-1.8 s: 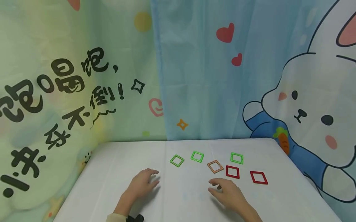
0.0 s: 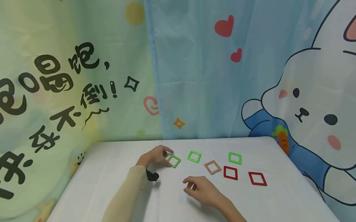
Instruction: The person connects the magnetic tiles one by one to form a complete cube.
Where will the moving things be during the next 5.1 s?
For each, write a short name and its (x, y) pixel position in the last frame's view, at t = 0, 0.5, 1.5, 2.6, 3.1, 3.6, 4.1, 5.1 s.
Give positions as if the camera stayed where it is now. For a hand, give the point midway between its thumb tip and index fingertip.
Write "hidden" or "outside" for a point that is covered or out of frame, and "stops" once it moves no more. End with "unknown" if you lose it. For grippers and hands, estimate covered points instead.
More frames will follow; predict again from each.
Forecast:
green square magnetic tile: (174, 162) (174, 161) (172, 168) (171, 185) stops
left hand: (184, 155) (185, 157) (182, 165) (180, 180) stops
right hand: (194, 182) (196, 182) (204, 183) (217, 164) (212, 152) (208, 154) (207, 154) (204, 150)

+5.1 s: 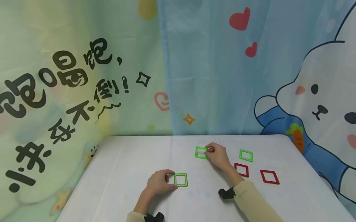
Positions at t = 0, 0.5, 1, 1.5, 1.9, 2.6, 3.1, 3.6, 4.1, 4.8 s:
green square magnetic tile: (202, 153) (200, 155) (197, 158) (194, 164) (190, 166) (187, 170) stops
right hand: (214, 147) (213, 150) (211, 154) (208, 159) (205, 161) (202, 164) stops

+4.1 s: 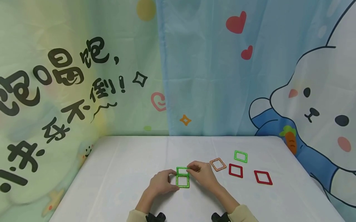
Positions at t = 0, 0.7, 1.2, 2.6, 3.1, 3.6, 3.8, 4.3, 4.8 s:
green square magnetic tile: (182, 181) (182, 181) (183, 181) (184, 181) (187, 181) (187, 183) (188, 183) (190, 183) (191, 183)
left hand: (190, 176) (189, 175) (190, 176) (190, 172) (191, 175) (192, 176) (193, 176) (195, 179) (196, 180)
right hand: (198, 166) (196, 166) (197, 166) (200, 164) (218, 161) (242, 162) (249, 164) (251, 168) (249, 167)

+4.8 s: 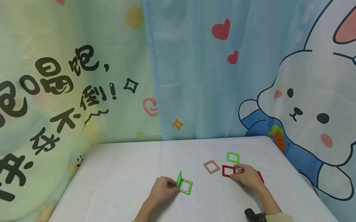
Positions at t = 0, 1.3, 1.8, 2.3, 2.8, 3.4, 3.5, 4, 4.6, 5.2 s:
red square magnetic tile: (229, 171) (217, 171) (203, 171) (195, 172) (193, 173) (191, 175) stops
left hand: (190, 183) (192, 184) (192, 184) (191, 183) (191, 184) (192, 183) (192, 184) (192, 184) (191, 183) (188, 174)
right hand: (241, 167) (230, 164) (217, 166) (209, 166) (207, 168) (205, 169) stops

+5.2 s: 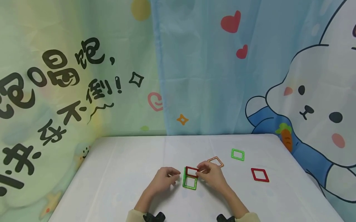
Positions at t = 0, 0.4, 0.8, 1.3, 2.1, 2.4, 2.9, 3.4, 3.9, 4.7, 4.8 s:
green square magnetic tile: (185, 177) (185, 177) (185, 177) (184, 178) (182, 184) stops
red square magnetic tile: (192, 172) (192, 172) (192, 172) (191, 172) (183, 174) stops
red square magnetic tile: (260, 175) (260, 175) (260, 175) (260, 175) (260, 175) (260, 175) (260, 175) (260, 175) (260, 174) (254, 170) (252, 170)
left hand: (191, 171) (193, 163) (197, 165) (195, 169) (190, 173) stops
right hand: (207, 167) (207, 168) (208, 168) (208, 169) (211, 170) (224, 167) (259, 165) (270, 171) (269, 173) (263, 166) (261, 165)

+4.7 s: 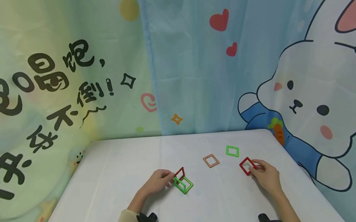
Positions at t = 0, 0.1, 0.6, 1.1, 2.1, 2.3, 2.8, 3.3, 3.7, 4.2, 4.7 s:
red square magnetic tile: (248, 166) (246, 166) (228, 163) (208, 168) (193, 174) (192, 174) (191, 175) (191, 175) stops
right hand: (257, 161) (255, 160) (238, 158) (218, 163) (204, 169) (203, 169) stops

